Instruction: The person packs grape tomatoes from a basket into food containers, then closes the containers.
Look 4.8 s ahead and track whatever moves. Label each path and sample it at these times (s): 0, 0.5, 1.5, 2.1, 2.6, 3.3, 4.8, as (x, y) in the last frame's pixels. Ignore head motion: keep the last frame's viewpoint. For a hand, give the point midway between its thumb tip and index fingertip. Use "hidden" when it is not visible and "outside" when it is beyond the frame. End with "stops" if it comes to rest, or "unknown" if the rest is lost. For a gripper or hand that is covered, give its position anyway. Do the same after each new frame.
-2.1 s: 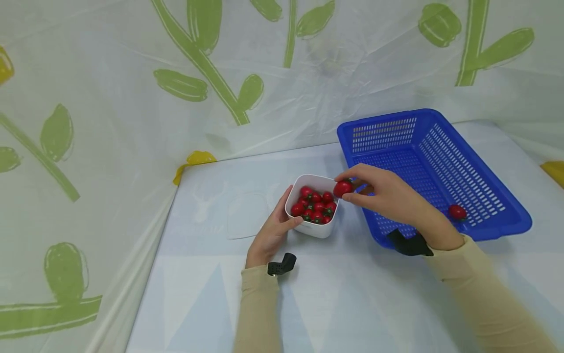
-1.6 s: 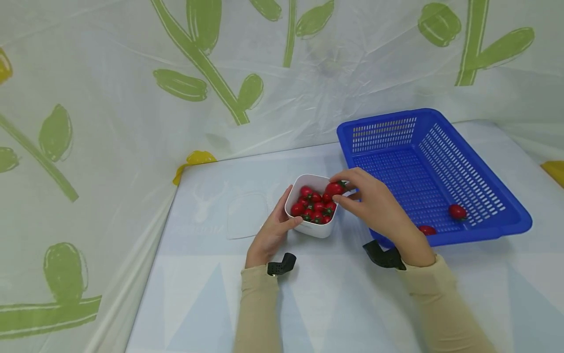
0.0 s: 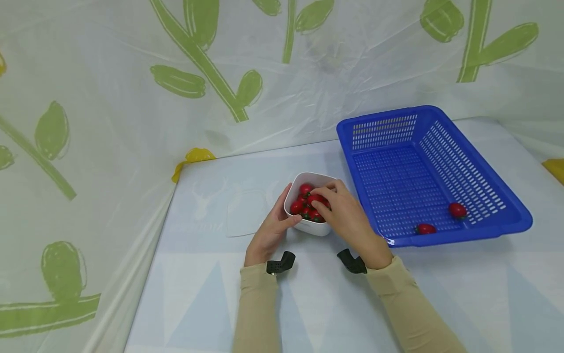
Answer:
red grape tomato: (426, 228) (426, 228) (426, 228) (426, 228) (424, 227) (417, 224) (368, 178)
right hand: (311, 200) (318, 200) (374, 208) (414, 213) (420, 229) (415, 230) (362, 180)

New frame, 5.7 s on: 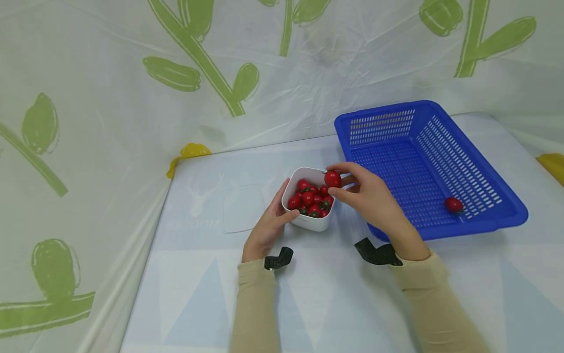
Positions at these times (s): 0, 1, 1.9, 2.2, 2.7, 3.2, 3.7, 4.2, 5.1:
red grape tomato: (332, 179) (311, 195) (309, 200) (308, 199) (308, 199) (308, 199) hidden hidden hidden
right hand: (328, 179) (306, 196) (302, 204) (303, 208) (316, 214) (346, 204) (379, 200) (415, 198) (441, 200)

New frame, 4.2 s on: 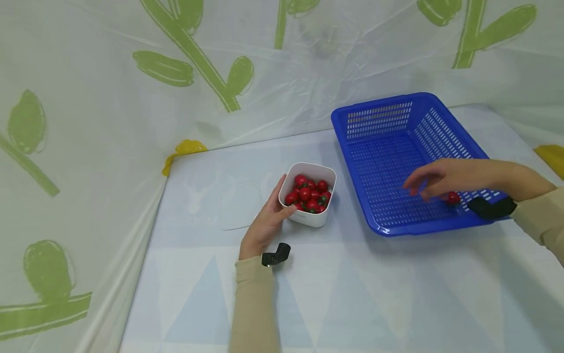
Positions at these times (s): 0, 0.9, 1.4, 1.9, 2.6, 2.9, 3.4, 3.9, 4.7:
red grape tomato: (452, 198) (451, 198) (438, 194) (428, 189) (409, 181) (393, 178) (355, 172) (333, 173) (320, 181)
right hand: (412, 193) (439, 194) (432, 197) (423, 196) (404, 186) (387, 183) (348, 173) (327, 177) (313, 183)

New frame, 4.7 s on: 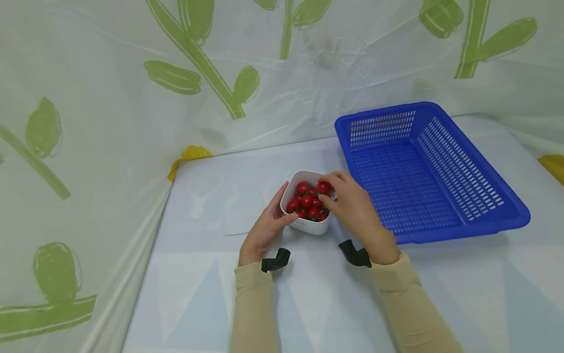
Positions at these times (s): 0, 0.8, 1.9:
red grape tomato: (323, 187) (315, 194) (315, 196)
left hand: (291, 199) (289, 200) (231, 203)
right hand: (317, 190) (310, 192) (259, 229)

